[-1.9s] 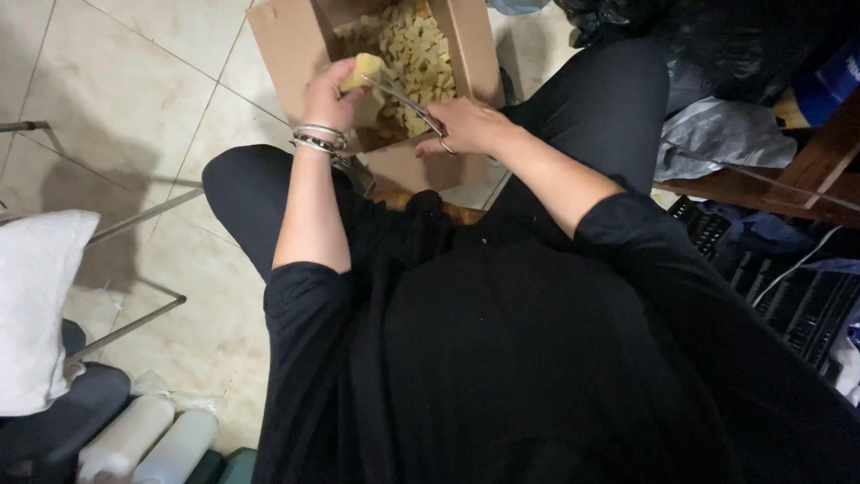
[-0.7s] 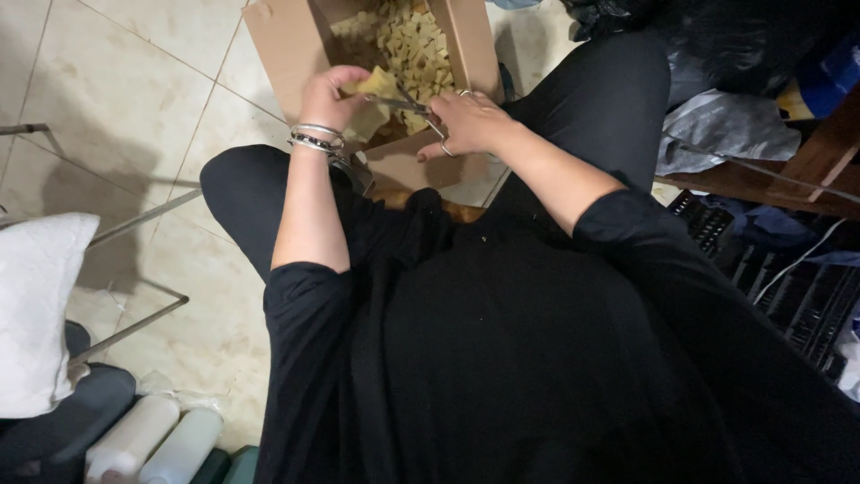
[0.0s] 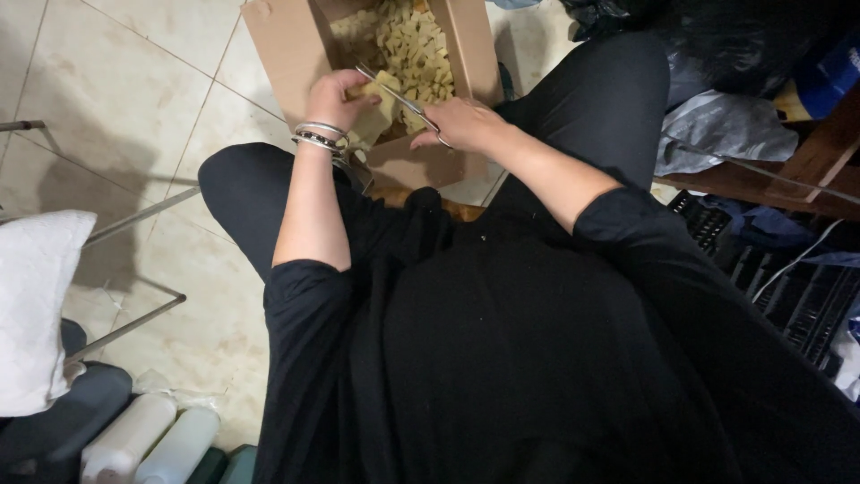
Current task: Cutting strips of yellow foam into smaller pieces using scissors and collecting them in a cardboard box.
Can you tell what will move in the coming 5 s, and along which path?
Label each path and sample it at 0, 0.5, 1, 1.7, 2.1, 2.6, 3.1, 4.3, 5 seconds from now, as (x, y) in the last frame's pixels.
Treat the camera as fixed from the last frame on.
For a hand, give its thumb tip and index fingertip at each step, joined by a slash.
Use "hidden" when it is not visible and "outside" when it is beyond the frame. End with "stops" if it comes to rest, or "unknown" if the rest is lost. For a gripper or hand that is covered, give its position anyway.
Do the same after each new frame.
metal scissors: (406, 102) (417, 72) (450, 68) (456, 49) (432, 97) (423, 93) (414, 89) (416, 97) (426, 100)
yellow foam sheet: (376, 108) (381, 100) (400, 87) (379, 34) (318, 40) (346, 49) (338, 50) (357, 70) (375, 76)
left hand: (377, 96)/(372, 87) (382, 100)/(375, 77) (397, 126)/(370, 64) (404, 75)/(389, 52) (329, 56)/(310, 37) (382, 83)/(365, 64) (351, 62)/(331, 58) (339, 59)/(324, 33) (384, 82)/(368, 62)
right hand: (414, 150)/(438, 132) (412, 123)/(421, 79) (421, 92)/(425, 84) (433, 99)/(427, 92) (433, 147)/(438, 119) (425, 141)/(441, 117) (420, 143)/(444, 123) (424, 150)/(445, 127) (428, 148)/(448, 123)

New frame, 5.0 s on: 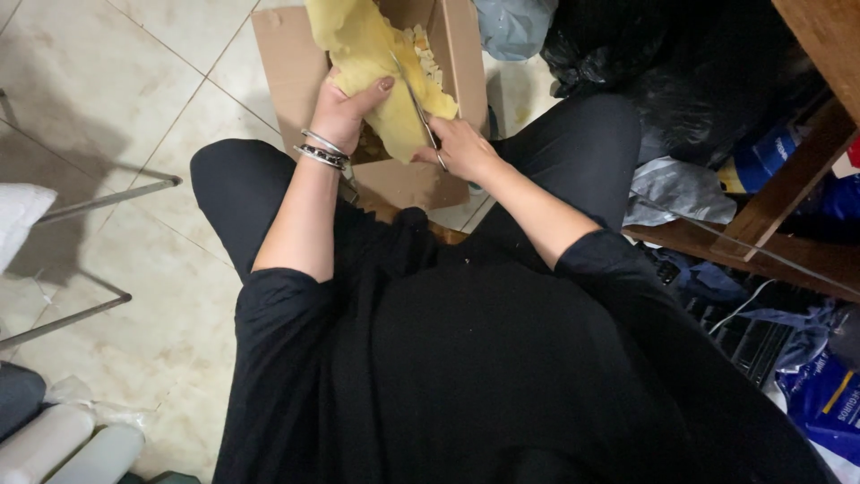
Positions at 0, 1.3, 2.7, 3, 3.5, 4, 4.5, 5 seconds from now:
metal scissors: (421, 114) (424, 111) (421, 114) (414, 115) (416, 115) (462, 78) (489, 69) (483, 65)
yellow foam sheet: (379, 78) (395, 91) (401, 109) (395, 121) (394, 124) (403, 120) (399, 123) (411, 116)
yellow foam strip: hidden hidden hidden hidden hidden (380, 59) (426, 74) (437, 75)
left hand: (387, 86)/(374, 64) (390, 78)/(386, 76) (399, 92)/(403, 81) (408, 109)/(402, 56) (395, 102)/(394, 69) (419, 119)/(426, 77) (403, 107)/(417, 77) (401, 122)/(430, 90)
right hand: (412, 159)/(436, 141) (411, 161)/(440, 132) (410, 160)/(439, 136) (411, 167)/(431, 155) (424, 156)/(431, 155) (434, 101)/(433, 88) (451, 88)/(455, 74) (451, 83)/(451, 82)

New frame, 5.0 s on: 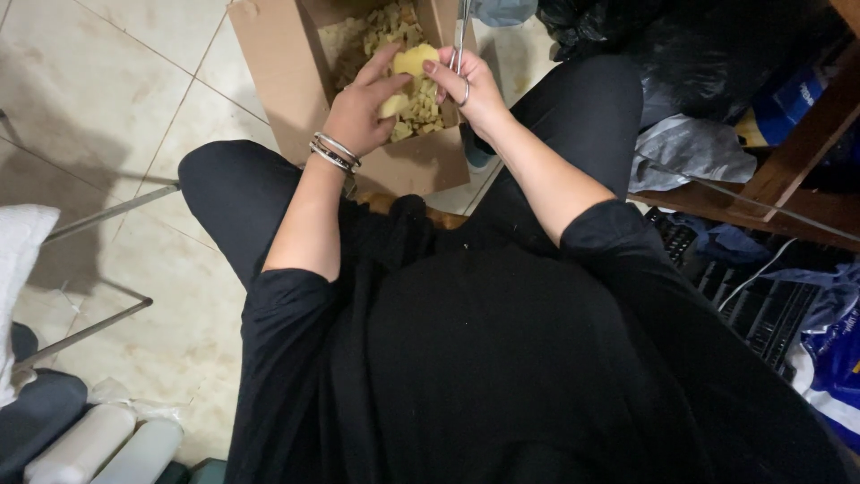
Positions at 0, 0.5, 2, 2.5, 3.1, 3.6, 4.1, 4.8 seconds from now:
metal scissors: (458, 43) (427, 91) (409, 94) stops
yellow foam sheet: (392, 106) (294, 106) (373, 104) (370, 97) (306, 131) (376, 106) (307, 143) (319, 142)
yellow foam strip: (413, 60) (366, 41) (383, 59) (374, 57) (376, 63) (376, 60) (315, 50) (334, 68)
left hand: (383, 114)/(408, 77) (339, 90)/(360, 53) (354, 114)/(380, 69) (354, 114)/(371, 71) (363, 107)/(385, 75) (360, 126)/(367, 85) (342, 81)/(330, 57) (371, 103)/(360, 95)
right hand: (428, 66)/(428, 65) (404, 121)/(429, 109) (405, 122)/(412, 129) (396, 119)/(416, 134) (400, 132)/(418, 128) (402, 124)/(416, 128) (405, 120)/(424, 143) (401, 123)/(418, 127)

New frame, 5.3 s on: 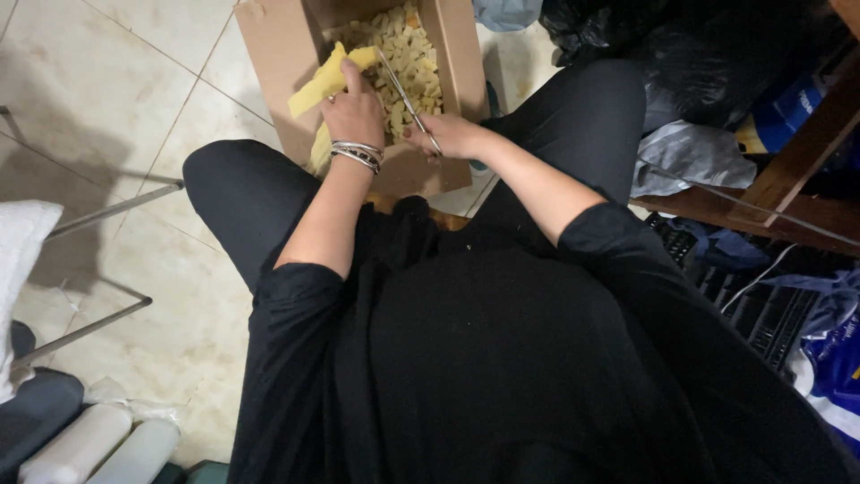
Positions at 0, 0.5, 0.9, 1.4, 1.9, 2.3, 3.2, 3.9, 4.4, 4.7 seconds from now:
metal scissors: (408, 104) (410, 100) (408, 105) (407, 97) (407, 101) (406, 97) (454, 57) (420, 133) (402, 118) (394, 105)
yellow foam sheet: (321, 148) (326, 147) (322, 148) (325, 147) (326, 146) (326, 148) (379, 108) (342, 109) (352, 122) (353, 119)
yellow foam strip: (331, 78) (339, 79) (333, 80) (337, 75) (344, 75) (347, 72) (421, 69) (336, 42) (354, 48) (344, 41)
left hand: (367, 101)/(354, 104) (379, 111)/(365, 101) (373, 109)/(363, 103) (375, 104)/(366, 88) (378, 110)/(371, 81) (381, 111)/(372, 89) (409, 118)/(396, 95) (350, 69)/(336, 62) (360, 78)/(350, 67) (356, 73)/(349, 70)
right hand: (403, 132)/(417, 142) (405, 129)/(414, 136) (403, 136)/(425, 144) (399, 131)/(411, 137) (398, 130)/(420, 137) (402, 126)/(411, 138) (424, 85)/(431, 81) (411, 160)/(419, 142) (405, 157)/(416, 141) (398, 153)/(416, 139)

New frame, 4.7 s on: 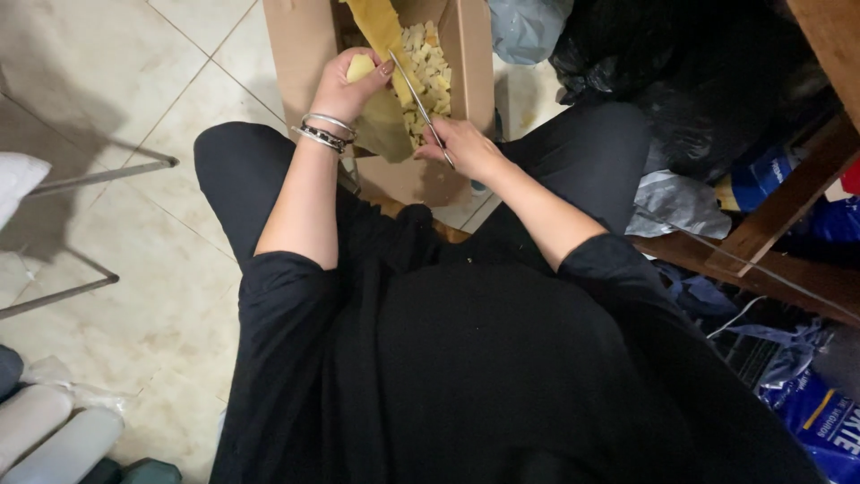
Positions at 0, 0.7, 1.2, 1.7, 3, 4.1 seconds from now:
metal scissors: (421, 108) (416, 113) (425, 109) (416, 109) (431, 132) (496, 84)
yellow foam sheet: (378, 114) (368, 105) (387, 119) (372, 108) (390, 127) (373, 82)
yellow foam strip: (383, 38) (367, 34) (399, 56) (388, 60) (426, 100) (409, 73)
left hand: (390, 70)/(382, 66) (371, 55)/(362, 45) (398, 74)/(393, 70) (369, 54)/(359, 41) (402, 84)/(400, 62) (390, 71)/(380, 53)
right hand: (416, 155)/(436, 144) (420, 163)/(438, 150) (419, 152)/(435, 143) (416, 159)/(439, 148) (420, 158)/(435, 155) (453, 125)/(474, 57)

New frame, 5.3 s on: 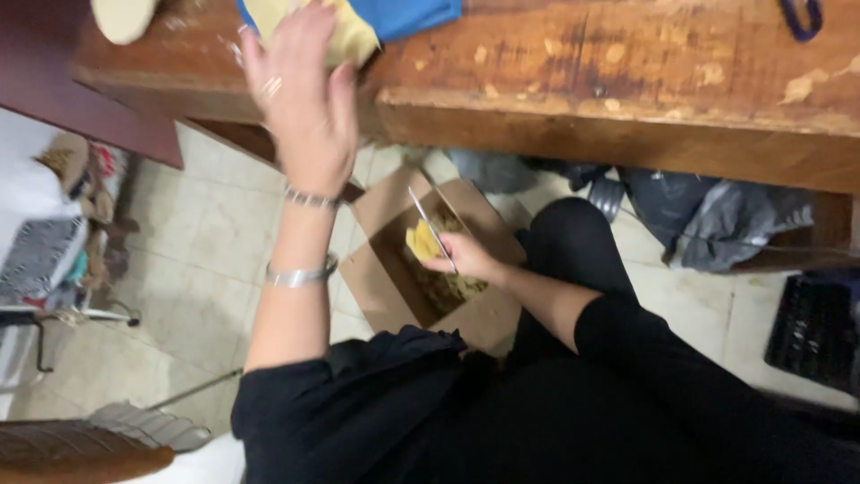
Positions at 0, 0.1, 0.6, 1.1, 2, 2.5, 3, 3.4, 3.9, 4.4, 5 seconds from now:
metal scissors: (434, 233) (437, 222) (433, 243) (429, 253) (445, 239) (437, 275) (430, 273) (437, 276) (431, 276) (432, 275) (439, 284)
yellow foam sheet: (322, 27) (342, 58) hidden hidden hidden hidden hidden hidden hidden hidden hidden
yellow foam strip: (422, 242) (426, 234) (423, 250) (420, 265) (409, 272) (400, 275) (395, 274) (388, 274) (402, 271) stops
left hand: (345, 60)/(338, 11) (354, 168)/(342, 148) (420, 276)/(411, 253) (430, 278)/(413, 257) (415, 278)/(402, 262) (405, 282)/(397, 266) (399, 286)/(386, 266) (392, 287)/(380, 269) (408, 283)/(379, 268) (397, 288)/(388, 273) (409, 284)/(399, 269)
right hand: (428, 265)/(428, 255) (431, 258)/(425, 245) (435, 280)/(427, 268) (442, 289)/(434, 279) (431, 261)/(429, 251) (441, 304)/(453, 288) (437, 295)/(453, 292) (447, 306)/(465, 294) (441, 299)/(454, 295) (441, 297)/(453, 295) (447, 311)/(460, 300)

